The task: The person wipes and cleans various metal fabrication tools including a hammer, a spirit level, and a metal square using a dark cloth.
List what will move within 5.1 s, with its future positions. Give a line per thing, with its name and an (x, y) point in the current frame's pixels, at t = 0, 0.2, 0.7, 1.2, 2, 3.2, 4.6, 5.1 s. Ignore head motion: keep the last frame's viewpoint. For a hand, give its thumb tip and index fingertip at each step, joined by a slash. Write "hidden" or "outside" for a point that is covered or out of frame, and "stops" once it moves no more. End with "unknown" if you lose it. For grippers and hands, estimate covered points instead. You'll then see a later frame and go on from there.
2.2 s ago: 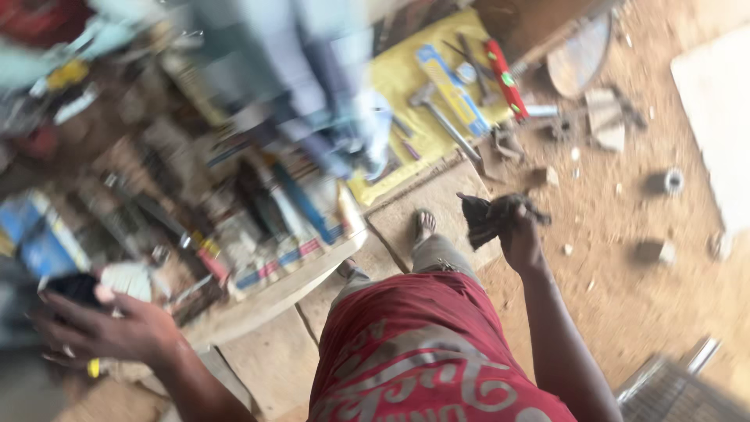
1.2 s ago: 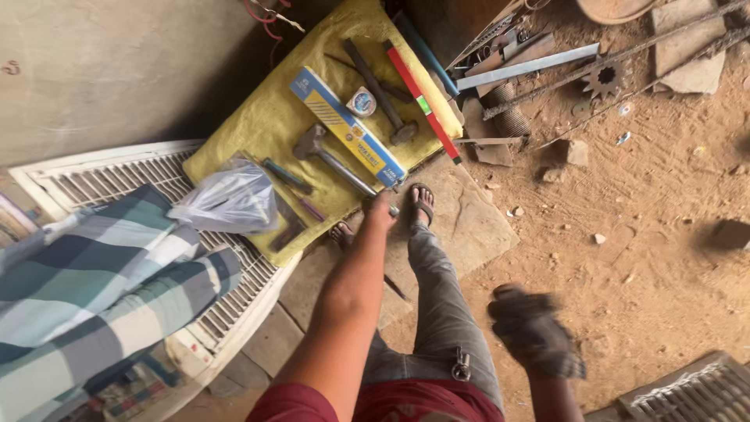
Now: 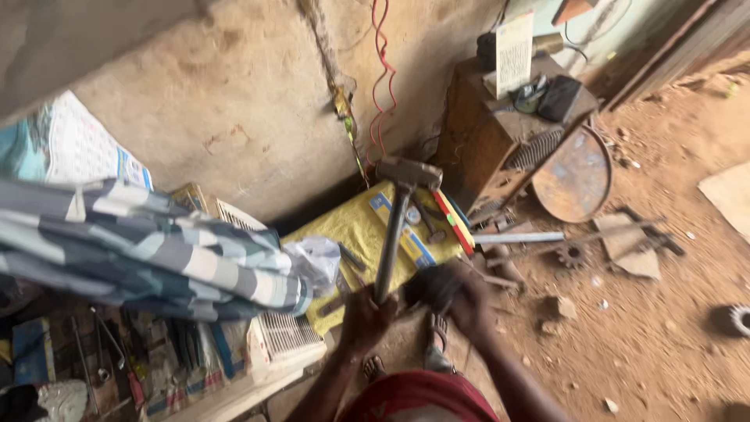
dark cloth: (431, 287) (417, 218) (441, 233) (557, 320) (493, 337) (528, 346) (484, 354) (470, 360)
large hammer with steel handle: (396, 223) (389, 256) (403, 297) (485, 322) (487, 332) (506, 341) (469, 331) (449, 337)
left hand: (393, 298)/(389, 306) (385, 319)/(374, 329) (378, 362)/(360, 370) (432, 377)/(418, 367) (447, 314)/(451, 277) (450, 354)/(448, 315) (450, 288)/(465, 299) (410, 283)/(449, 305)
right hand: (443, 277)/(436, 262) (412, 224)/(420, 202) (418, 287)/(411, 258) (542, 343)/(498, 331) (479, 348)/(488, 323) (541, 327)/(540, 328) (494, 355)/(515, 340) (483, 386)/(466, 364)

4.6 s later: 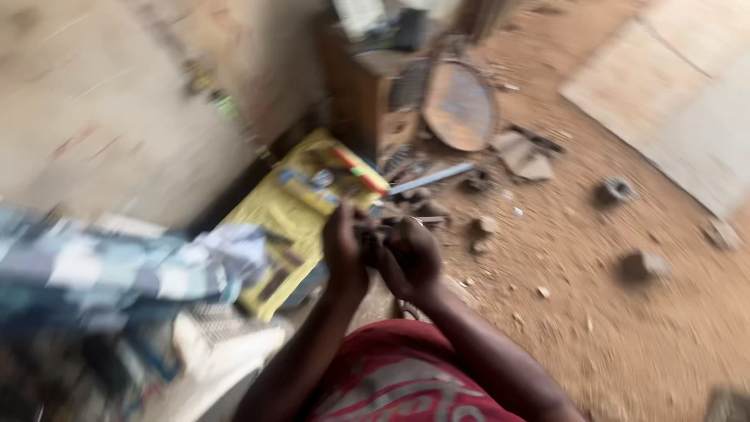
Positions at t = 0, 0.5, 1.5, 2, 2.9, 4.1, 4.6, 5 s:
dark cloth: (377, 244) (360, 249) (379, 245) (369, 251) (299, 310) (184, 415) (214, 365) (212, 364)
large hammer with steel handle: (366, 234) (327, 240) (330, 219) (341, 232) (237, 382) outside outside outside
left hand: (339, 204)/(359, 210) (299, 210)/(341, 217) (288, 191)/(310, 207) (321, 243)/(323, 227) (279, 386)/(243, 356) (94, 402)/(87, 400) (70, 408)/(49, 405) (66, 419)/(49, 419)
right hand: (387, 242)/(399, 220) (379, 268)/(356, 253) (348, 242)/(339, 207) (368, 241)/(343, 217) (307, 325)/(275, 313) (187, 412)/(180, 391) (212, 369)/(216, 345) (208, 371)/(210, 346)

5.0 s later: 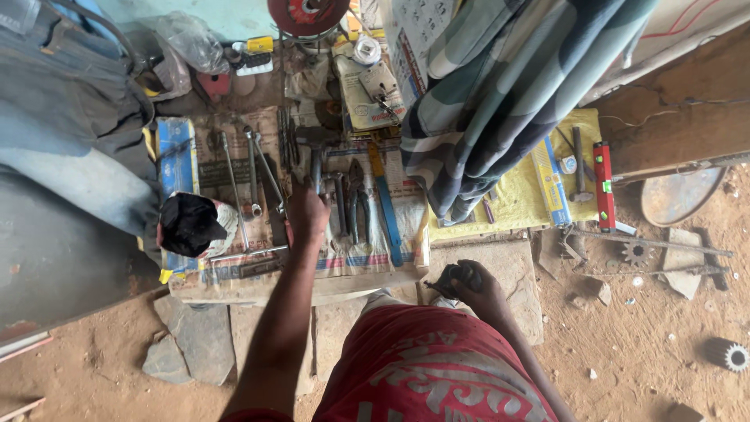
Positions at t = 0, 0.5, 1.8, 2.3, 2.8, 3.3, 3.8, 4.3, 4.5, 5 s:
dark cloth: (457, 279) (458, 280) (423, 207) (391, 259) (396, 277) (486, 280) (482, 269) (477, 266) (472, 269) (532, 297)
large hammer with steel handle: (315, 170) (319, 198) (319, 198) (319, 198) (319, 198) (323, 190) (327, 195) (333, 203) (329, 202) (321, 222)
small dark steel chisel: (341, 205) (346, 193) (394, 250) (361, 257) (342, 204) (342, 207) (342, 207) (342, 207) (342, 207) hidden
left hand: (321, 198)/(310, 185) (347, 210)/(345, 213) (383, 247)/(399, 254) (352, 246)/(369, 248) (345, 210)/(335, 210) (341, 222)/(324, 211) (345, 237)/(334, 227) (350, 245)/(337, 234) (352, 240)/(336, 235) (393, 249)/(398, 240)
right hand: (455, 282)/(461, 263) (455, 284)/(461, 265) (437, 203)/(430, 200) (392, 266)/(394, 255) (412, 274)/(404, 266) (499, 289)/(503, 276) (494, 280)/(497, 269) (489, 275)/(492, 261) (489, 275)/(491, 264) (567, 293)/(552, 280)

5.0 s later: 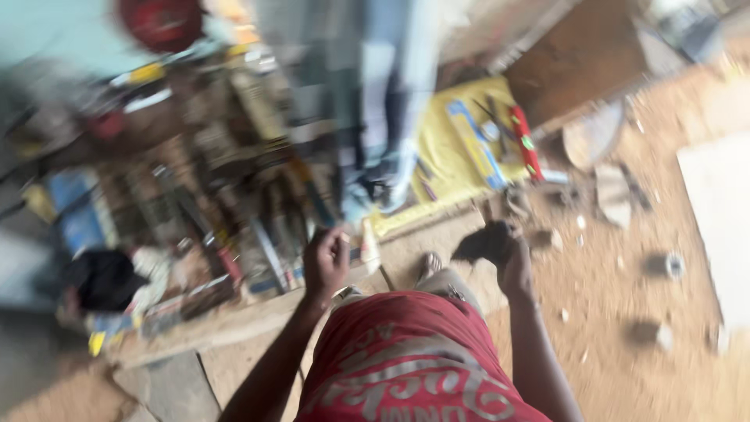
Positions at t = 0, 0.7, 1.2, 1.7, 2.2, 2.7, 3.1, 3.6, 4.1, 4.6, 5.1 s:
dark cloth: (483, 244) (523, 237) (562, 244) (508, 176) (660, 110) (616, 135) (593, 144) (606, 162) (510, 175) (453, 220) (410, 248)
screwdriver with purple handle and yellow shaft: (424, 182) (424, 182) (424, 176) (538, 155) (584, 164) (601, 145) (608, 114) (590, 136) (504, 112) (395, 202) (207, 205)
left hand: (342, 235)/(344, 224) (430, 215)/(424, 218) (429, 184)/(429, 200) (505, 206)/(502, 215) (549, 206)/(525, 210) (581, 158)/(561, 164) (627, 85)/(621, 93) (570, 47)/(569, 59) (518, 112)/(523, 115) (416, 227)/(437, 212) (230, 221)/(221, 220)
right hand: (512, 232)/(496, 223) (545, 229)/(535, 222) (570, 241)/(561, 231) (536, 167)/(518, 155) (687, 99)/(674, 98) (639, 106)/(613, 103) (598, 143)/(585, 141) (598, 168)/(577, 170) (525, 186)/(509, 168) (473, 218)/(458, 213) (410, 254)/(399, 243)

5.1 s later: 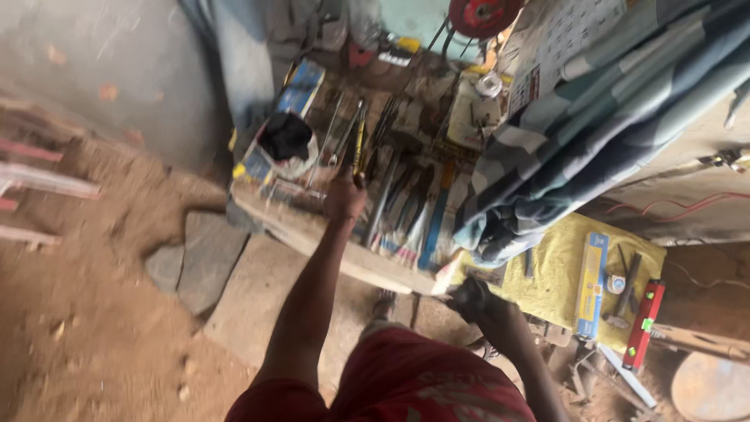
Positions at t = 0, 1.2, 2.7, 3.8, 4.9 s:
dark cloth: (471, 299) (503, 317) (585, 382) (626, 377) outside
blue-handled metal tool: (534, 260) (534, 260) (534, 260) (578, 356) outside
left hand: (361, 172)/(355, 168) (357, 189)/(354, 183) (514, 288)/(513, 284) (585, 372)/(576, 372) outside
right hand: (468, 303)/(464, 289) (496, 326)/(493, 313) (593, 389)/(590, 376) (618, 391)/(635, 378) outside

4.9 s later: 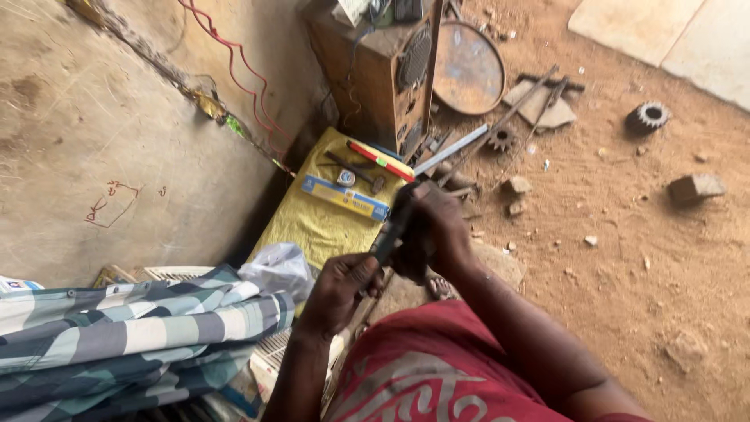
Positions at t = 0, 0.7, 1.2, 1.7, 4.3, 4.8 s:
dark cloth: (412, 234) (405, 217) (394, 217) (406, 218) hidden (388, 243)
blue-handled metal tool: (384, 244) (392, 232) (383, 238) (392, 228) hidden hidden
left hand: (370, 261)/(382, 271) (378, 244)/(395, 249) (380, 252)/(390, 255) (382, 247)/(391, 250) (424, 186)/(433, 207) (380, 170)/(391, 187)
right hand: (423, 188)/(407, 191) (403, 194)/(395, 203) (395, 221)/(385, 211) (407, 221)/(394, 217) unknown

